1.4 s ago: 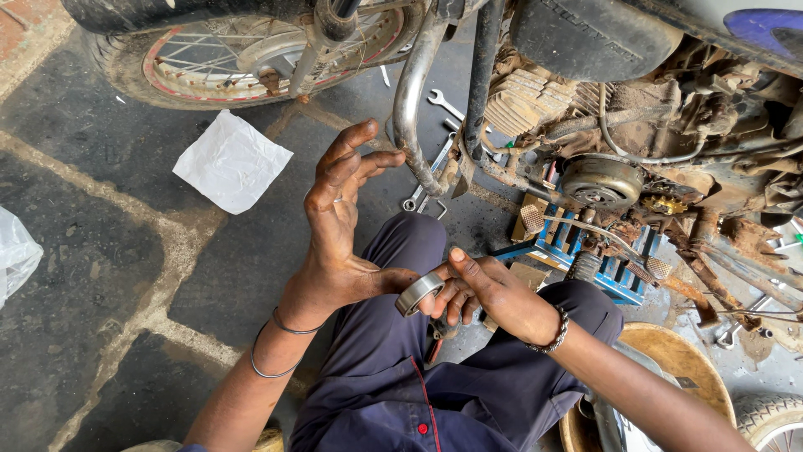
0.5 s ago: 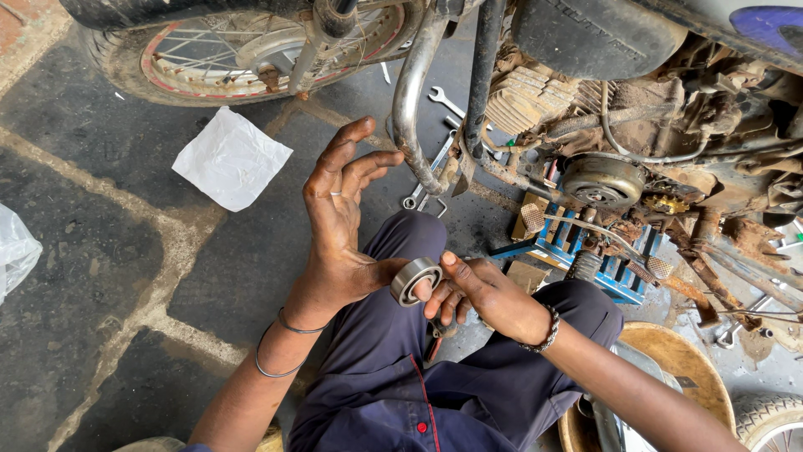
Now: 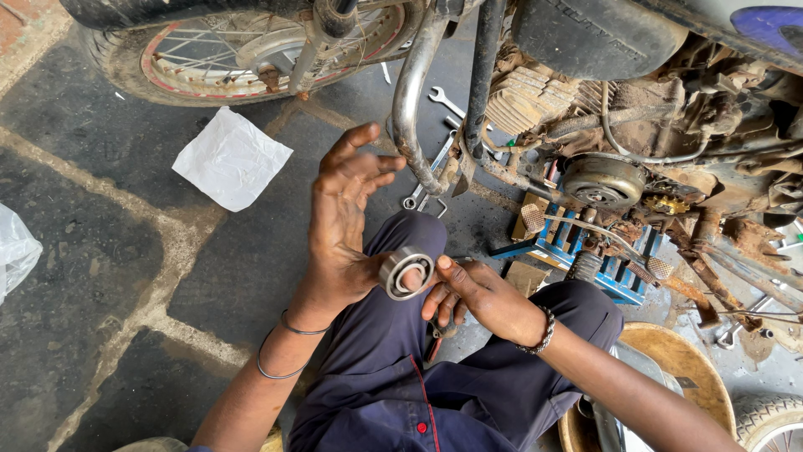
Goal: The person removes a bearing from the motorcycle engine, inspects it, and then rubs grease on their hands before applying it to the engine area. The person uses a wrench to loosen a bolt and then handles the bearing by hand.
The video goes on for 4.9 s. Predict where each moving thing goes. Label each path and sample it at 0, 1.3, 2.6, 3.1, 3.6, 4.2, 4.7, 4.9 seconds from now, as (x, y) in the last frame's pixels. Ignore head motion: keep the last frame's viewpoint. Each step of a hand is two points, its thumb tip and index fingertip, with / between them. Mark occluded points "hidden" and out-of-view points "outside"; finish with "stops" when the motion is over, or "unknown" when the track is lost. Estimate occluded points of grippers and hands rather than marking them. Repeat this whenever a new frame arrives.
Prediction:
steel ball bearing: (406, 274) (421, 283) (409, 261) (421, 268) (416, 263) stops
left hand: (416, 273)/(370, 169) (433, 276)/(382, 187) (424, 257)/(383, 169) (434, 270)/(379, 167) (430, 261)/(376, 163) (428, 259)/(373, 169) stops
right hand: (446, 258)/(425, 302) (453, 290)/(435, 264) (418, 319)/(437, 237) (433, 319)/(451, 255) (431, 323)/(446, 245) (424, 345)/(431, 275) (416, 359)/(415, 288) (409, 365)/(403, 289)

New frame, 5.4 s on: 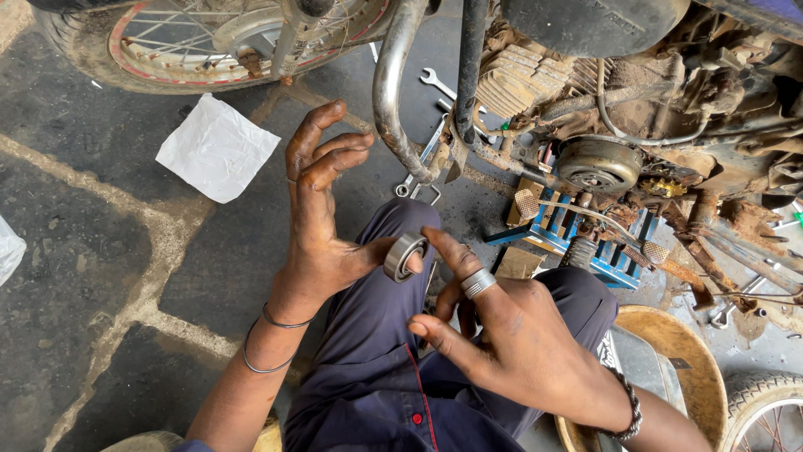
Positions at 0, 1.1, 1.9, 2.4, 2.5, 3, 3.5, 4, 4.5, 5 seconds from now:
steel ball bearing: (405, 257) (420, 263) (422, 287) (422, 271) (419, 270) (358, 246) (294, 276) (287, 288) (279, 286) (275, 285)
left hand: (417, 252)/(357, 153) (438, 259)/(400, 152) (429, 274)/(416, 187) (436, 271)/(398, 180) (433, 270)/(394, 180) (355, 246)/(336, 189) (297, 274)/(285, 245) (292, 283)/(264, 271) (279, 283)/(253, 279) (277, 282)/(250, 282)
right hand: (417, 337)/(418, 254) (455, 264)/(438, 251) (434, 322)/(442, 275) (478, 233)/(475, 307) (472, 234)/(457, 297) (468, 271)/(459, 299) (477, 315)/(481, 321) stops

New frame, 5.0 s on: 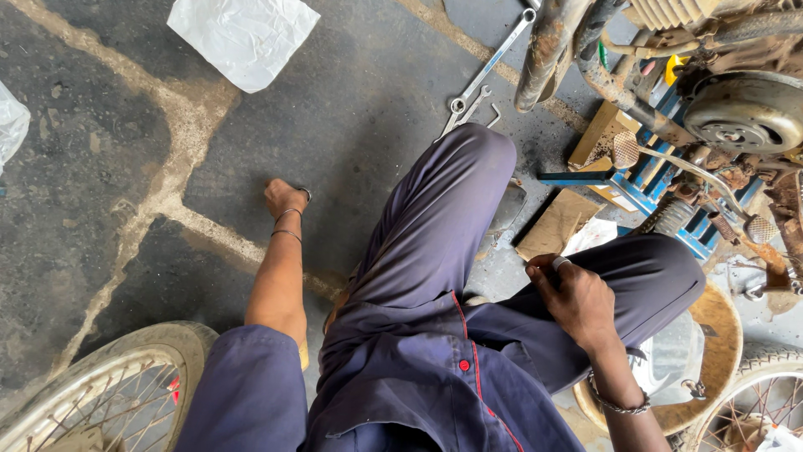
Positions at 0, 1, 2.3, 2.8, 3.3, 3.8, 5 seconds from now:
left hand: (307, 191)/(278, 187) (335, 200)/(330, 194) outside outside outside outside outside
right hand: (531, 268)/(535, 266) (541, 257)/(538, 250) outside outside outside outside outside

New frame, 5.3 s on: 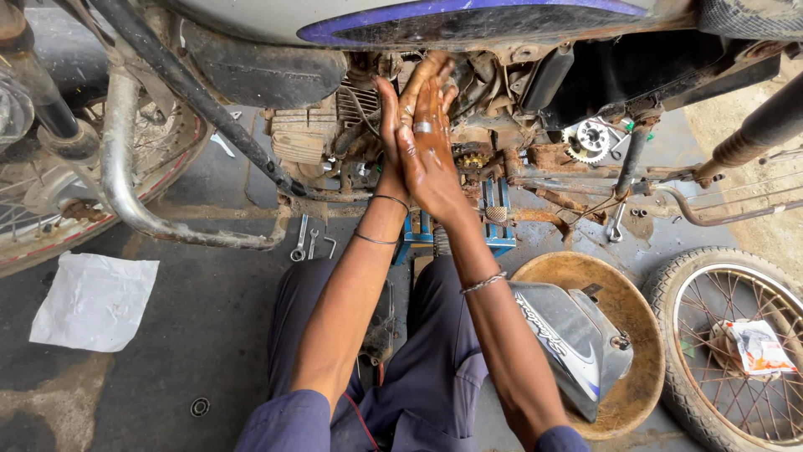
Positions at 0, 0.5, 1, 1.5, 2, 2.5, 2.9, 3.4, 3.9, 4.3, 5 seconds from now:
left hand: (372, 71)/(438, 38) (382, 69)/(402, 100) (400, 56)/(385, 100) (406, 67)/(393, 79) (387, 58)/(408, 85) (352, 147)/(384, 153) (313, 165)/(358, 130) (320, 200)/(366, 169) (348, 163)/(386, 135) (381, 189)/(378, 163) (363, 215)/(359, 195)
right hand: (405, 123)/(432, 75) (452, 65)/(438, 52) (437, 46)/(427, 33) (430, 41)/(424, 34) (440, 41)/(432, 38) (384, 139)/(385, 145) (335, 220)/(355, 187) (334, 202)/(350, 160) (412, 210)/(355, 196) (347, 226)/(365, 209) (348, 175)/(347, 194)

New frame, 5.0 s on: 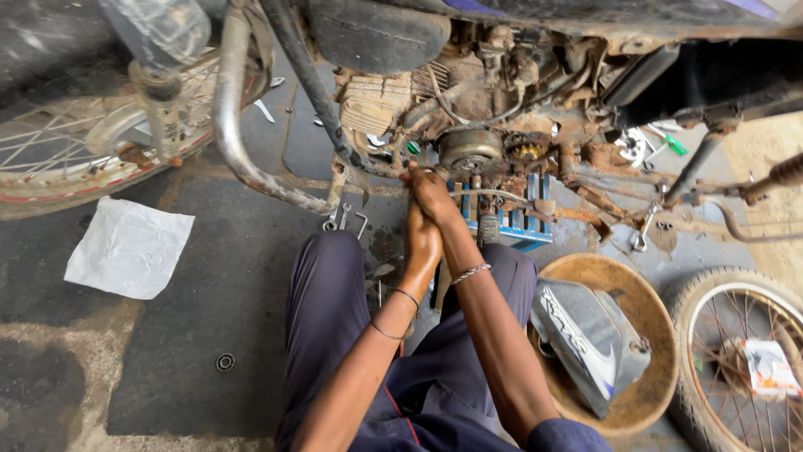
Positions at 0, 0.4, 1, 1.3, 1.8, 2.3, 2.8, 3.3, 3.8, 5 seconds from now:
left hand: (426, 192)/(420, 173) (374, 188)/(420, 178) (436, 209)/(458, 222) (445, 208)/(450, 206) (433, 185)/(444, 193) (426, 147)/(450, 152) (496, 162)/(498, 163) (444, 105)/(471, 116) (558, 189)/(546, 201) (512, 224)/(497, 224)
right hand: (408, 151)/(398, 171) (383, 208)/(395, 203) (413, 195)/(409, 197) (427, 202)/(416, 195) (420, 213)/(413, 200) (416, 265)/(398, 239) (410, 218)/(430, 208) (384, 286)/(430, 253) (425, 251)/(440, 250) (404, 253)/(420, 256)

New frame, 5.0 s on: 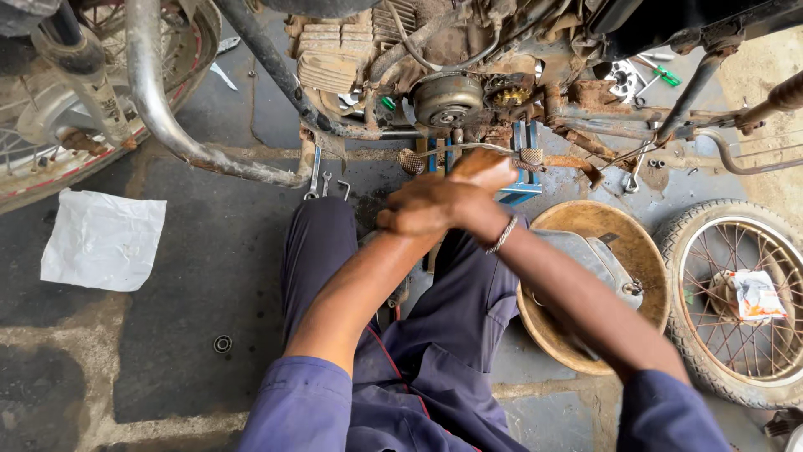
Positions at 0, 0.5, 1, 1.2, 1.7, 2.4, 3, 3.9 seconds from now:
left hand: (498, 176)/(482, 178) (539, 106)/(548, 118) (505, 92)/(514, 103) (517, 130)/(512, 147) (509, 127)/(510, 136) (454, 118)/(475, 118) (487, 174)/(479, 175) (478, 94)/(492, 105)
right hand: (384, 219)/(403, 220) (400, 278)/(379, 243) (407, 183)/(420, 180) (360, 221)/(395, 229) (355, 297)/(327, 263) (416, 182)/(406, 169) (347, 241)/(362, 247) (404, 233)/(379, 207)

